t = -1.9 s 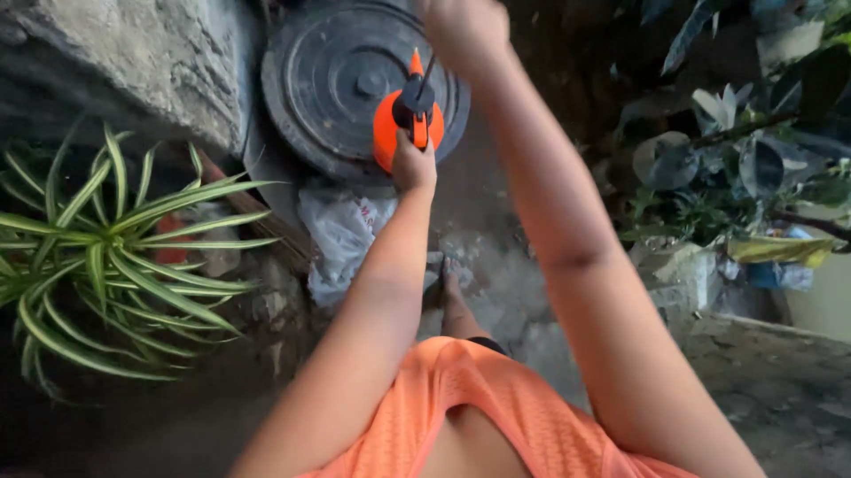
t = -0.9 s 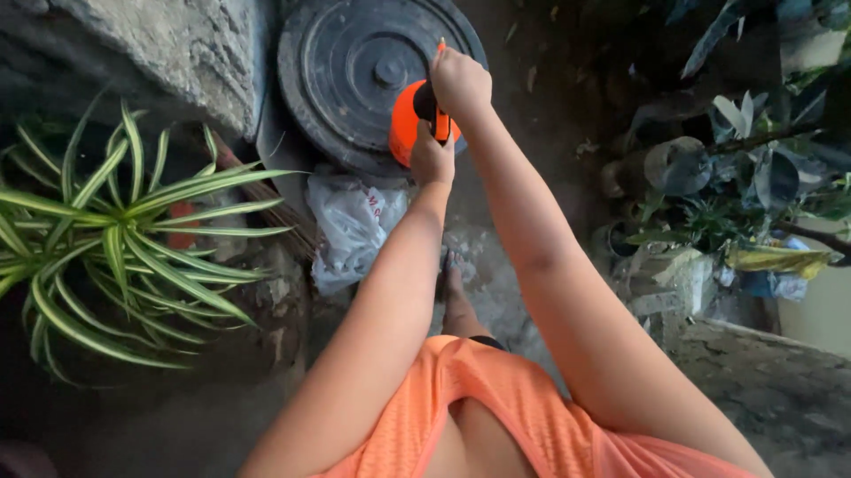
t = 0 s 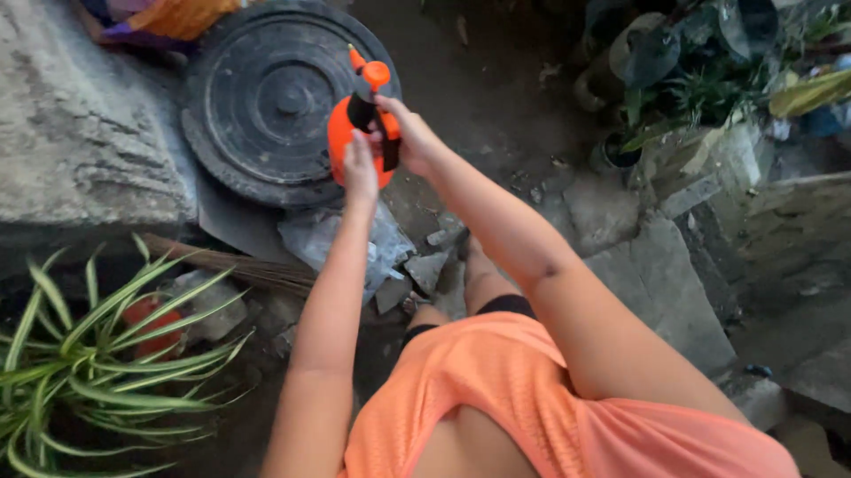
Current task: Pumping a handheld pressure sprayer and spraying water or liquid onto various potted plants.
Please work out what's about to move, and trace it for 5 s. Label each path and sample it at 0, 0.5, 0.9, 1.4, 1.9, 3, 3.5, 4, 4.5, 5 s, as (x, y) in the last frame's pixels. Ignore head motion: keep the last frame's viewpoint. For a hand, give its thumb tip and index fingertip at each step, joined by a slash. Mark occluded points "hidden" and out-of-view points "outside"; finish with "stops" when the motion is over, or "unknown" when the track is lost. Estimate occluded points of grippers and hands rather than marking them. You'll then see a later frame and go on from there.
orange pump pressure sprayer: (363, 130) (569, 109) (633, 70) (610, 27) outside outside (525, 29) (550, 10) outside outside
left hand: (356, 134)/(370, 137) (576, 93)/(582, 112) (650, 53)/(653, 89) (631, 10)/(629, 48) outside/(580, 8) outside/(555, 20) (548, 6)/(541, 48) (570, 1)/(565, 40) outside outside
right hand: (382, 97)/(374, 116) (590, 93)/(576, 92) (663, 50)/(646, 59) (640, 9)/(619, 22) outside outside (550, 12)/(537, 17) (569, 8)/(556, 12) outside outside

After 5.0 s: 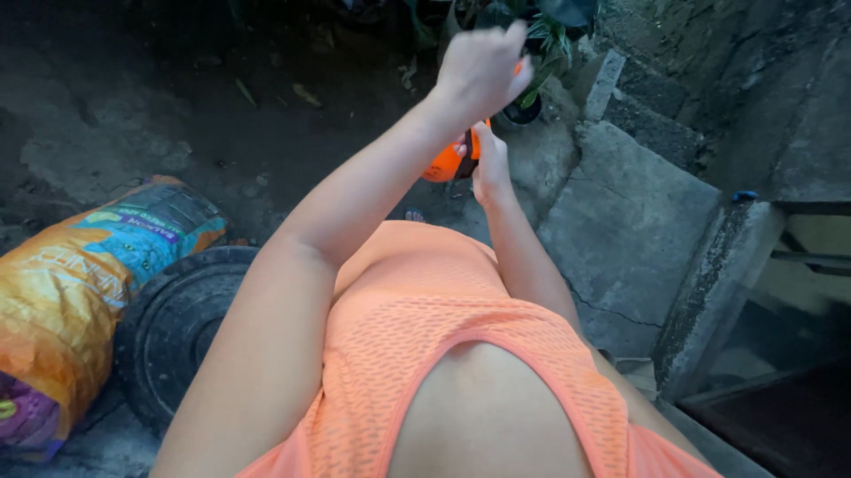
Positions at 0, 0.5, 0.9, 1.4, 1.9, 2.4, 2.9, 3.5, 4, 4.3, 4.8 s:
orange pump pressure sprayer: (459, 139) (422, 138) (364, 116) (259, 45) outside outside outside outside (81, 29) (80, 6) outside
left hand: (531, 57)/(511, 48) (458, 49)/(448, 55) (371, 21)/(371, 24) outside outside outside outside outside outside outside outside
right hand: (478, 121)/(464, 131) (439, 116)/(428, 129) (379, 75)/(368, 92) (281, 10)/(271, 24) outside outside outside outside (97, 18)/(112, 20) (112, 20)/(131, 14) (211, 21)/(221, 12)

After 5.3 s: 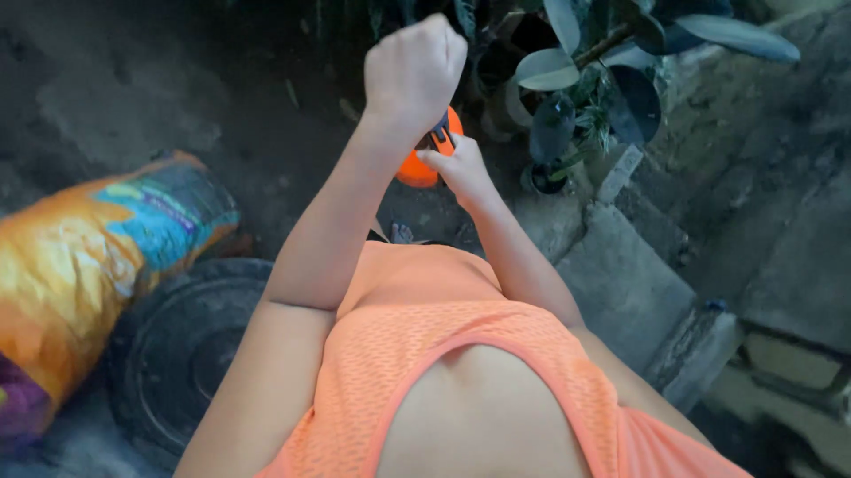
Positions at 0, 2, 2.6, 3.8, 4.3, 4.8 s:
orange pump pressure sprayer: (427, 146) (275, 400) (255, 427) (260, 405) stops
right hand: (421, 157)/(423, 152) (285, 405)/(272, 389) (193, 444)/(206, 417) (191, 412)/(199, 390) (195, 402)/(205, 384) (196, 403)/(187, 394)

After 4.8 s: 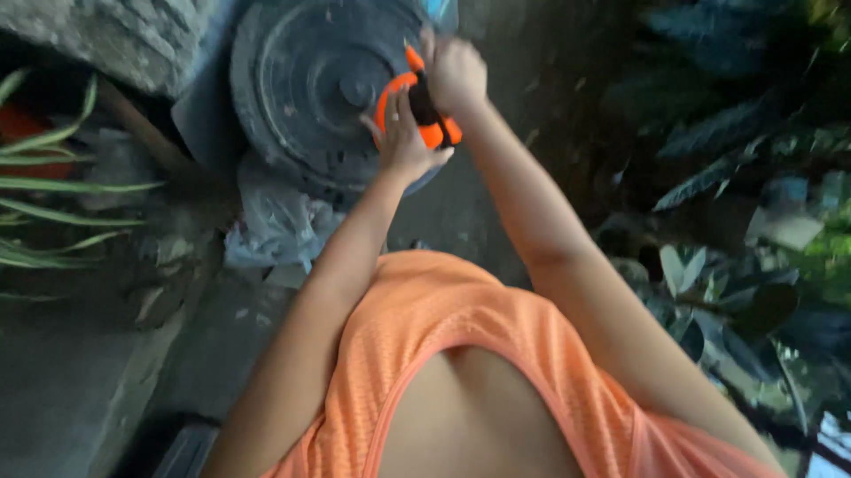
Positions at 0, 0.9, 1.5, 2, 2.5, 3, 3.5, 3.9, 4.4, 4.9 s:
left hand: (450, 150)/(404, 83) (450, 151)/(402, 81) (416, 35)/(416, 48) (417, 38)/(419, 42) (416, 45)/(424, 51) (431, 87)/(431, 88) (426, 87)/(429, 86) (424, 86)/(426, 89) (426, 88)/(426, 83) (426, 89)/(424, 81)
right hand: (432, 43)/(432, 33) (440, 1)/(455, 24) (435, 58)/(433, 41) (435, 55)/(434, 42) (433, 50)/(435, 46) (442, 33)/(450, 46) (440, 32)/(450, 36) (452, 25)/(450, 11) (455, 15)/(465, 7) (446, 9)/(465, 31)

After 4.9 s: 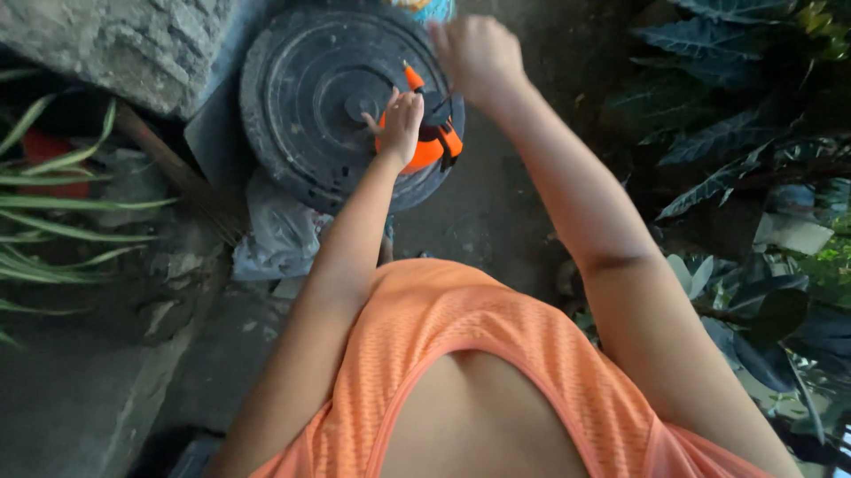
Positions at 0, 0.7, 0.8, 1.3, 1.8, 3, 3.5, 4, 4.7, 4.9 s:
orange pump pressure sprayer: (419, 130) (416, 136) (416, 135) (414, 137) (412, 138) (431, 134) (608, 239) (651, 255) (687, 119) (691, 104)
left hand: (419, 107)/(418, 100) (414, 103)/(418, 104) (414, 105)/(417, 105) (412, 103)/(416, 104) (412, 105)/(414, 106) (423, 150)/(435, 155) (613, 231)/(600, 250) (659, 245)/(654, 261) (701, 124)/(680, 143) (706, 103)/(686, 126)
right hand: (432, 31)/(452, 51) (442, 37)/(436, 19) (431, 52)/(430, 39) (450, 46)/(447, 31) (428, 58)/(433, 54) (463, 123)/(440, 148) (638, 243)/(627, 232) (673, 257)/(660, 248) (719, 138)/(703, 130) (722, 122)/(710, 114)

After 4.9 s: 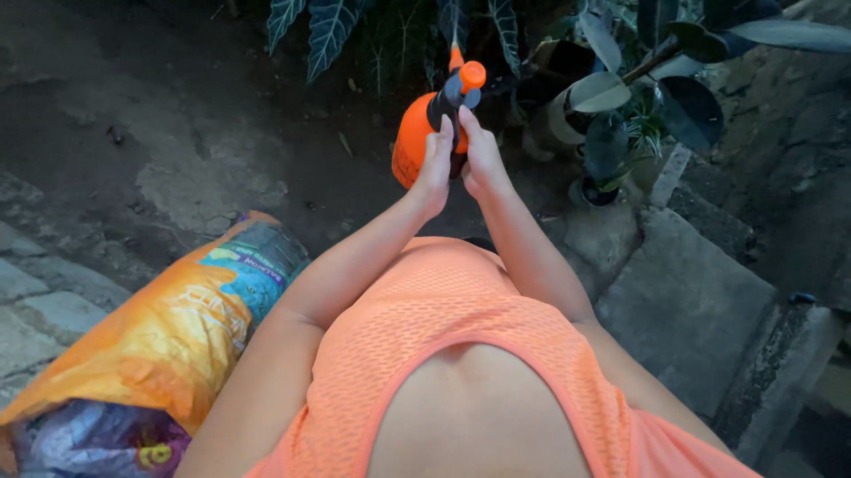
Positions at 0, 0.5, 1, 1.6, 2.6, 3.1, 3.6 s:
orange pump pressure sprayer: (433, 133) (460, 144) (502, 159) (572, 186) (610, 226) (600, 214) (623, 216)
left hand: (440, 122)/(455, 134) (455, 133)/(467, 153) (501, 148)/(511, 167) (597, 173)/(600, 192) (717, 157)/(719, 149) unknown
right hand: (468, 110)/(451, 112) (479, 128)/(463, 133) (528, 146)/(512, 148) (617, 171)/(593, 170) (683, 218)/(624, 216) (677, 213)/(618, 218) (696, 226)/(639, 224)

